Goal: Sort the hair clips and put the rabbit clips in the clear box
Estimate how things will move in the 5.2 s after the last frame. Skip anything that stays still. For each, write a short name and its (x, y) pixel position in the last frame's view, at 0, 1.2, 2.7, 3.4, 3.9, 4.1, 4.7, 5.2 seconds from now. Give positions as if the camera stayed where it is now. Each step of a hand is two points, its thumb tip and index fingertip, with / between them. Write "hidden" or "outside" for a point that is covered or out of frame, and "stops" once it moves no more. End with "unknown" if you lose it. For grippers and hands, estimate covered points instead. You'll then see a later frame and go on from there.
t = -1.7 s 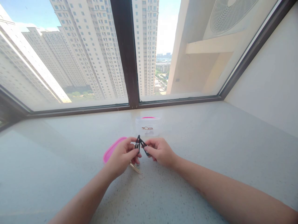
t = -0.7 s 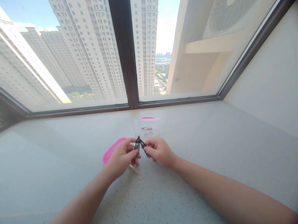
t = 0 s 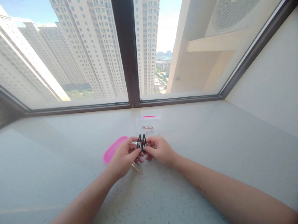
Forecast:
black snap hair clip: (139, 143) (138, 145) (138, 145) (136, 145) (135, 144) (134, 145) (135, 147) (133, 143)
black snap hair clip: (144, 144) (144, 147) (144, 147) (146, 150) (145, 150) (144, 149) (145, 151) (145, 146)
left hand: (143, 149)/(143, 142) (144, 150)/(142, 149) (143, 150)/(142, 150) (139, 142)/(139, 145) (138, 142)/(138, 144) (138, 141)/(138, 145) (139, 143)/(139, 146) (137, 142)/(137, 143)

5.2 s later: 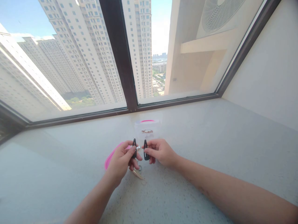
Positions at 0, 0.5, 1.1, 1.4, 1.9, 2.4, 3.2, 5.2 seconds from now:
black snap hair clip: (146, 150) (146, 147) (148, 147) (148, 148) (148, 147) (146, 150) (145, 151) (152, 165)
right hand: (144, 151)/(141, 150) (146, 152)/(141, 147) (148, 151)/(143, 147) (149, 151)/(143, 148) (148, 152)/(143, 148) (144, 149)/(145, 152) (144, 151)/(142, 152) (150, 164)/(148, 167)

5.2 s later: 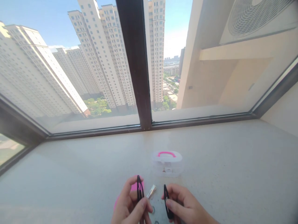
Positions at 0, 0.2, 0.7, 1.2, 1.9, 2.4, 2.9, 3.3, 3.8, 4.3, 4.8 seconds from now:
black snap hair clip: hidden (140, 188) (152, 196) (154, 195) (153, 191) (153, 191) (150, 182) (149, 180) (150, 180) (152, 177) (152, 177)
black snap hair clip: (168, 202) (165, 200) (167, 198) (167, 200) (161, 192) (158, 191) (155, 184) (157, 182) (160, 184) (162, 179) (164, 178)
right hand: (165, 203)/(162, 202) (165, 208)/(160, 197) (167, 216)/(159, 189) (166, 217)/(158, 177) (161, 215)/(153, 176) (159, 217)/(151, 178) (158, 207)/(149, 171) (159, 200)/(153, 167) (161, 205)/(154, 166) (162, 203)/(156, 164) (164, 196)/(159, 164)

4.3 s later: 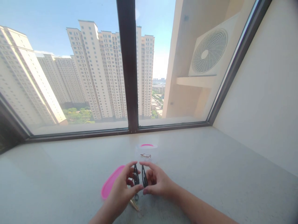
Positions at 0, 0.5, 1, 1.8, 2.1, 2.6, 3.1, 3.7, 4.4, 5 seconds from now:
left hand: (141, 185)/(137, 163) (140, 186)/(137, 162) (141, 189)/(139, 164) (142, 194)/(140, 166) (140, 192)/(140, 165) (136, 183)/(136, 161) (136, 184)/(135, 163) (135, 188)/(136, 166) (136, 185)/(137, 164) (138, 183)/(137, 163)
right hand: (143, 196)/(140, 164) (145, 190)/(142, 162) (143, 193)/(139, 165) (143, 198)/(139, 167) (143, 195)/(139, 166) (142, 191)/(141, 163) (142, 194)/(139, 167) (140, 201)/(136, 170) stops

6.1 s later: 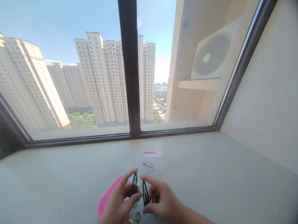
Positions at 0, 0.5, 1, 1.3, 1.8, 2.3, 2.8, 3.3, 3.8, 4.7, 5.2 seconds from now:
left hand: (141, 192)/(137, 169) (140, 190)/(137, 170) (139, 188)/(137, 170) (138, 190)/(137, 172) (138, 190)/(136, 171) (138, 189)/(139, 182) (139, 187)/(138, 188) (139, 186)/(137, 189) (140, 185)/(136, 190) (140, 182)/(139, 187) (139, 182)/(138, 187)
right hand: (142, 217)/(140, 177) (143, 215)/(140, 179) (144, 212)/(140, 181) (143, 208)/(139, 183) (142, 197)/(140, 177) (142, 200)/(138, 179) (141, 198)/(138, 186) (142, 196)/(143, 197) (144, 194)/(144, 196) (145, 192)/(146, 192) (145, 193)/(147, 191)

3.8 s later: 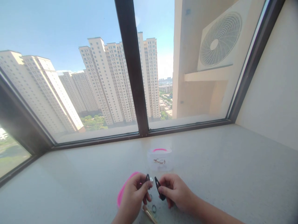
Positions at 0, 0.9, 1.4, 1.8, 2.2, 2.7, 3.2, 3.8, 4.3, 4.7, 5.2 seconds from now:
black snap hair clip: (159, 188) (161, 187) (160, 186) (160, 189) (159, 190) (161, 190) (162, 192) (161, 192) (161, 189) (160, 181) (158, 181)
right hand: (157, 189)/(158, 191) (159, 188)/(160, 187) (159, 188)/(160, 187) (158, 191)/(159, 189) (159, 193)/(159, 191) (160, 193)/(159, 190) (161, 194)/(160, 191) (160, 195)/(160, 192) (160, 191)/(159, 188) (159, 183)/(158, 182) (158, 186)/(155, 179)

